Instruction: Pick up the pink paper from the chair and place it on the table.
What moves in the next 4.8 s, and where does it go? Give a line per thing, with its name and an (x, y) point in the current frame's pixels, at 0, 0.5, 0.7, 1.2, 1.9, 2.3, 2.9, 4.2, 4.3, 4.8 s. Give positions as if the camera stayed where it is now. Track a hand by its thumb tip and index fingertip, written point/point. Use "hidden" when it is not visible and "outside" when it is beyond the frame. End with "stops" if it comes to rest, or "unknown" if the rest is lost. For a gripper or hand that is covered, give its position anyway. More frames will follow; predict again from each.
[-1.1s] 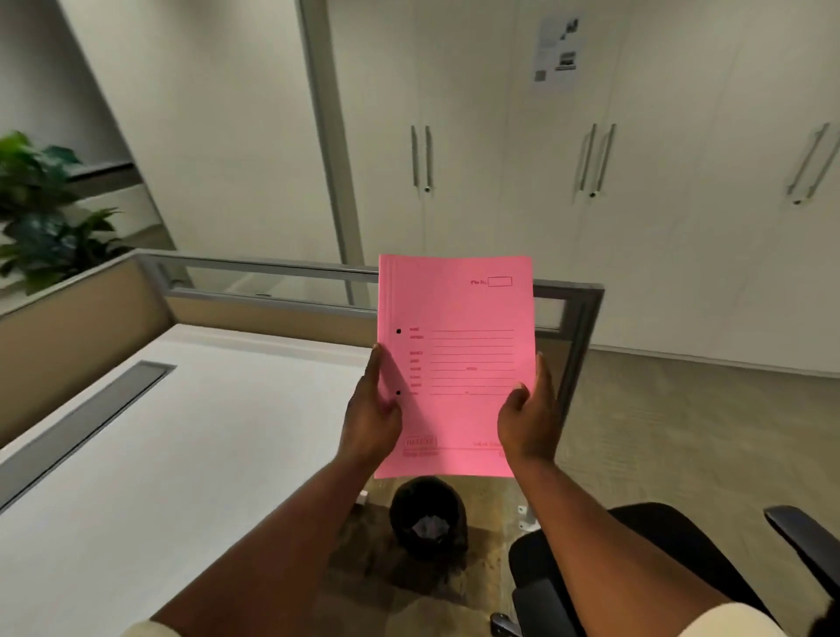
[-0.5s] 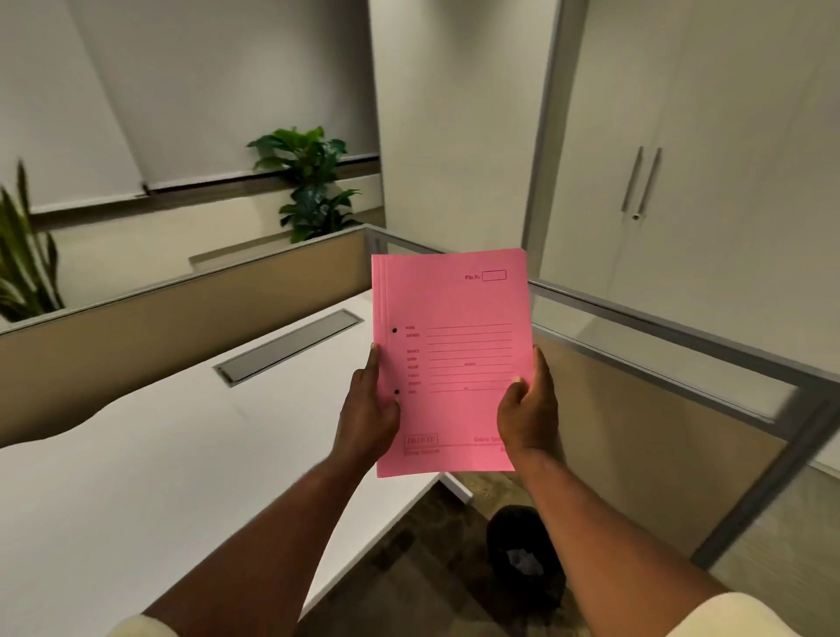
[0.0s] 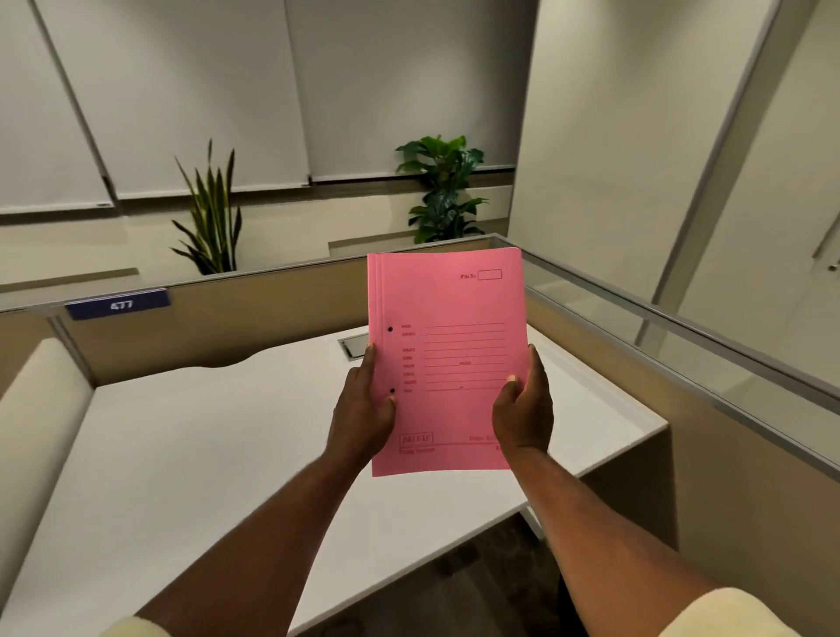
pink paper folder: (446, 361) (336, 349) (301, 341) (279, 345) (294, 371) (298, 376) (298, 370) stops
left hand: (391, 395)/(368, 341) (285, 384)/(255, 338) (253, 377)/(225, 334) (242, 374)/(217, 341) (263, 389)/(247, 373) (268, 392)/(257, 382) (267, 383)/(256, 373) (226, 353)/(206, 329) (232, 357)/(212, 331) (316, 372)/(303, 339)
right hand: (513, 378)/(531, 346) (398, 358)/(410, 326) (362, 349)/(375, 320) (339, 347)/(342, 323) (329, 377)/(336, 358) (327, 374)/(334, 366) (325, 368)/(333, 358) (288, 350)/(308, 325) (293, 354)/(314, 328) (380, 377)/(408, 349)

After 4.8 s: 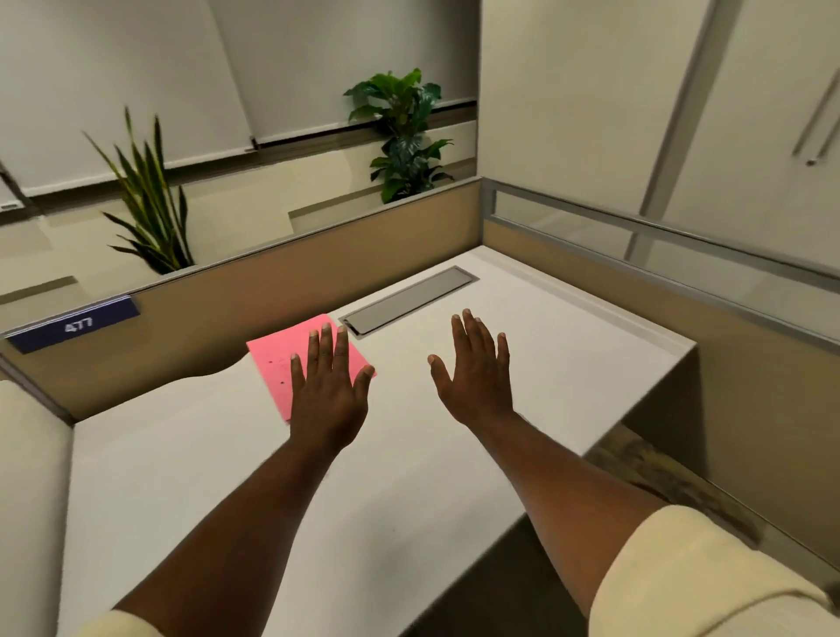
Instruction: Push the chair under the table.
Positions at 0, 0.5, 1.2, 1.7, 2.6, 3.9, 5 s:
left hand: (364, 366)/(338, 330) (544, 432)/(513, 378) outside outside unknown
right hand: (438, 358)/(460, 320) (628, 438)/(661, 395) outside outside unknown

